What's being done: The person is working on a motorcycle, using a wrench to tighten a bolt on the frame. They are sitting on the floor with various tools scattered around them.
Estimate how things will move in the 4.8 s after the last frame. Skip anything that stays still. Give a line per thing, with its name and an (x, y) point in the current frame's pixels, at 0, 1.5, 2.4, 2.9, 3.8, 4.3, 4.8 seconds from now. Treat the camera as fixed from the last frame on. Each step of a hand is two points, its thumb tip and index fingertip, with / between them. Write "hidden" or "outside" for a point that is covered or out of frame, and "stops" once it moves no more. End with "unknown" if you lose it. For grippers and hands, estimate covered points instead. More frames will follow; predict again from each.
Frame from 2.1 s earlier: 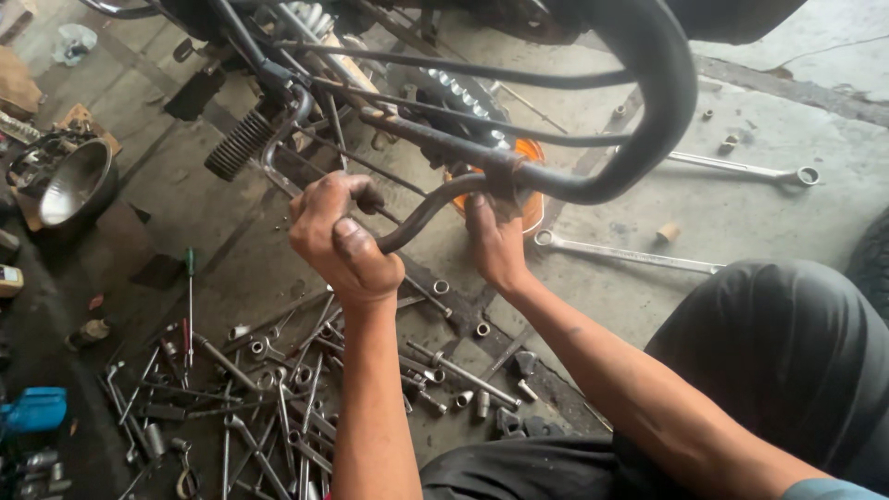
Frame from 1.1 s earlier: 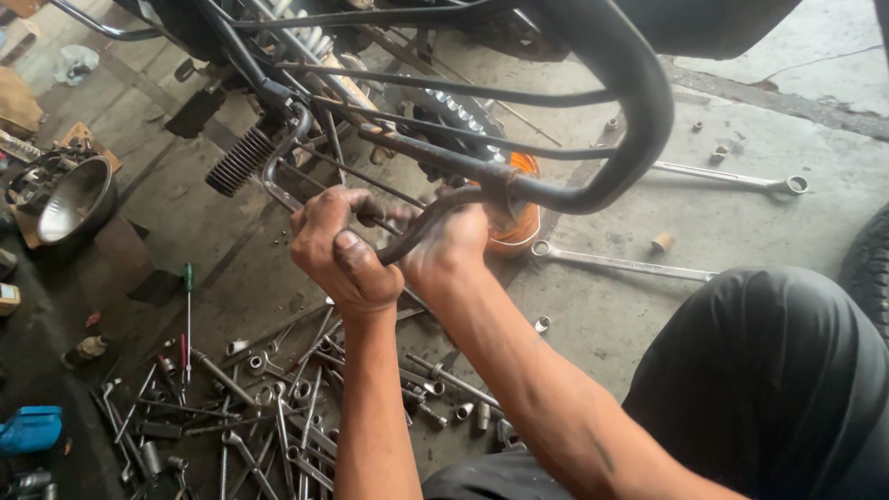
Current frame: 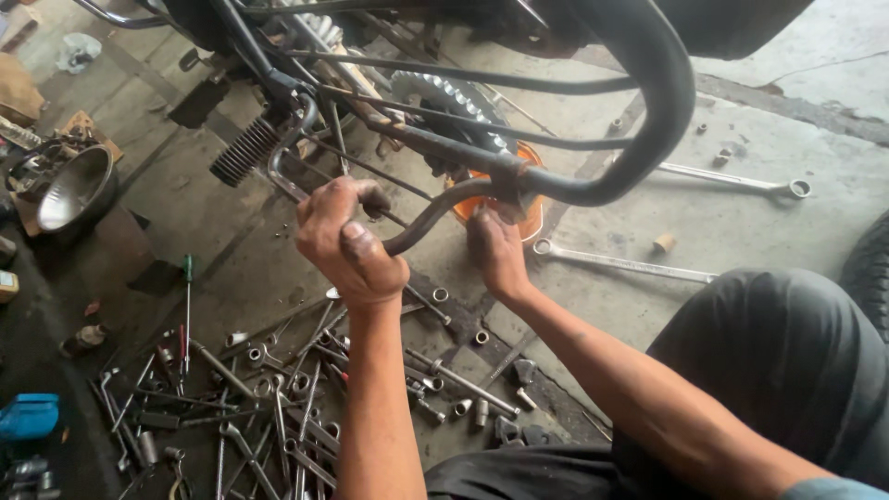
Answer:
right hand: (483, 210)/(476, 229) (476, 199)/(469, 195) (471, 183)/(458, 208) (468, 182)/(460, 208) (485, 196)/(480, 180) (479, 196)/(475, 190) (481, 205)/(485, 230)

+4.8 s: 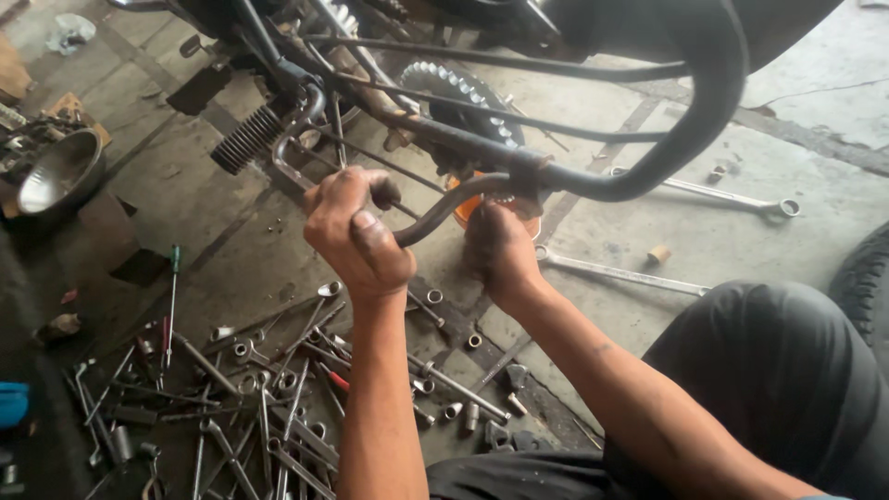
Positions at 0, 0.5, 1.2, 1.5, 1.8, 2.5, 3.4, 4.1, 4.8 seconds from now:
small open-end wrench: hidden (478, 246) (441, 200) (449, 232) (446, 242) hidden (449, 255) (458, 256) (468, 257)
right hand: (488, 209)/(491, 235) (490, 201)/(484, 222) (489, 173)/(458, 175) (481, 187)/(461, 190) (487, 191)/(467, 204) (508, 206)/(494, 232) (486, 193)/(468, 213) (495, 198)/(484, 193) (480, 211)/(477, 233)

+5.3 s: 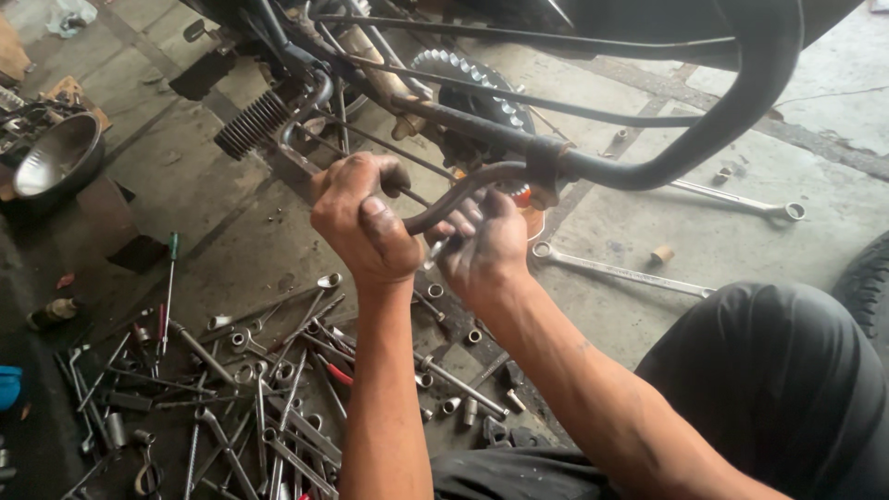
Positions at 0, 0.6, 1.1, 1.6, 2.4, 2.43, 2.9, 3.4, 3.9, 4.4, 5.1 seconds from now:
small open-end wrench: (454, 232) (453, 219) (461, 228) (470, 237) (463, 231) (463, 231) (459, 227) (460, 229) (462, 243) (475, 251) (451, 242)
right hand: (489, 183)/(480, 195) (497, 173)/(478, 182) (500, 195)/(491, 196) (487, 191)/(486, 218) (493, 185)/(469, 183) (494, 185)/(470, 185) (506, 177)/(492, 189) (496, 165)/(493, 190) (496, 188)/(491, 216) (489, 213)/(491, 243) (492, 176)/(485, 203)

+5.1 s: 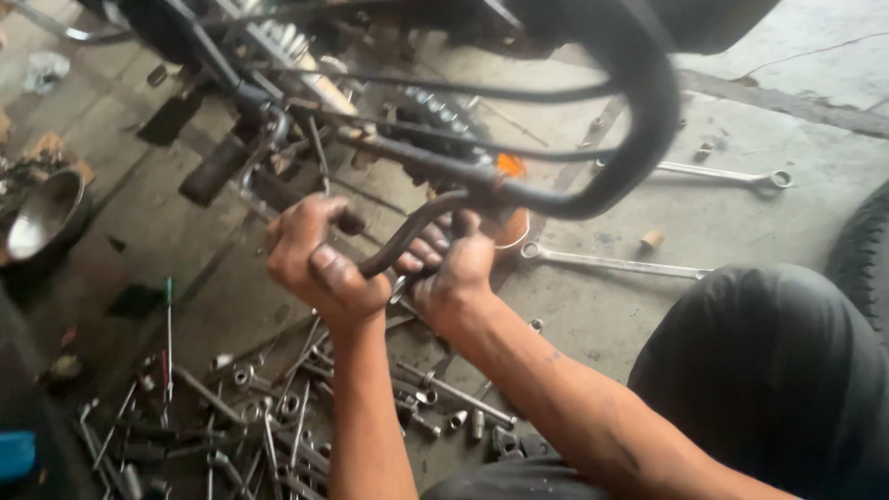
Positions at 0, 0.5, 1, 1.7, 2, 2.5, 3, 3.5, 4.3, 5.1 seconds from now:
small open-end wrench: (421, 268) (418, 250) (416, 252) (475, 290) (440, 282) (420, 264) (412, 257) (447, 273) (426, 264) (420, 251)
right hand: (456, 196)/(449, 225) (474, 195)/(445, 221) (472, 190)/(448, 211) (492, 249)/(480, 271) (457, 235)/(451, 263) (456, 205)/(444, 226) (467, 197)/(443, 211) (461, 227)/(448, 255) (459, 198)/(448, 217) (464, 192)/(438, 195)

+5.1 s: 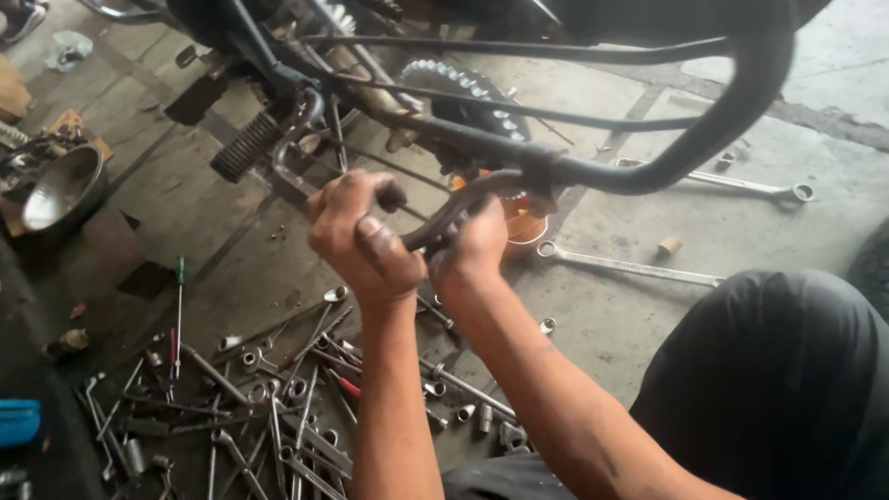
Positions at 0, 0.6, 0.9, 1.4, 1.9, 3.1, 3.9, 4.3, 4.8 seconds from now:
small open-end wrench: (447, 239) (460, 243) (466, 246) (478, 250) (459, 239) (538, 334) (533, 285) (489, 250) (469, 231)
left hand: (379, 211)/(401, 188) (371, 217)/(396, 195) (368, 218)/(395, 195) (368, 216)/(397, 194) (367, 217)/(398, 193) (377, 206)/(369, 173) (416, 157)/(362, 141) (437, 141)/(439, 153) (437, 150)/(437, 158)
right hand: (495, 182)/(468, 184) (497, 206)/(496, 186) (499, 197)/(489, 214) (493, 203)/(487, 222) (488, 182)/(481, 198) (542, 298)/(541, 322) (521, 253)/(520, 268) (488, 191)/(500, 216) (494, 166)/(493, 192)

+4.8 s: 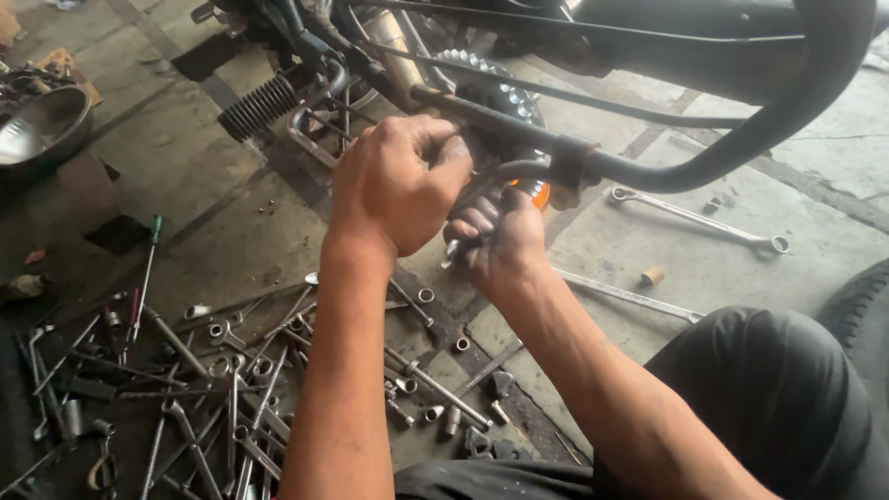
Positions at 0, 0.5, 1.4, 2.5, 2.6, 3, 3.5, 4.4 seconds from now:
small open-end wrench: (468, 233) (459, 229) (454, 222) (450, 239) (453, 232) (460, 237) (470, 244) (473, 388)
right hand: (501, 173)/(499, 198) (494, 180)/(494, 198) (494, 165)/(468, 159) (491, 183)/(483, 201) (493, 184)/(485, 199) (506, 153)/(482, 144) (506, 177)/(496, 207) (469, 384)/(461, 397)

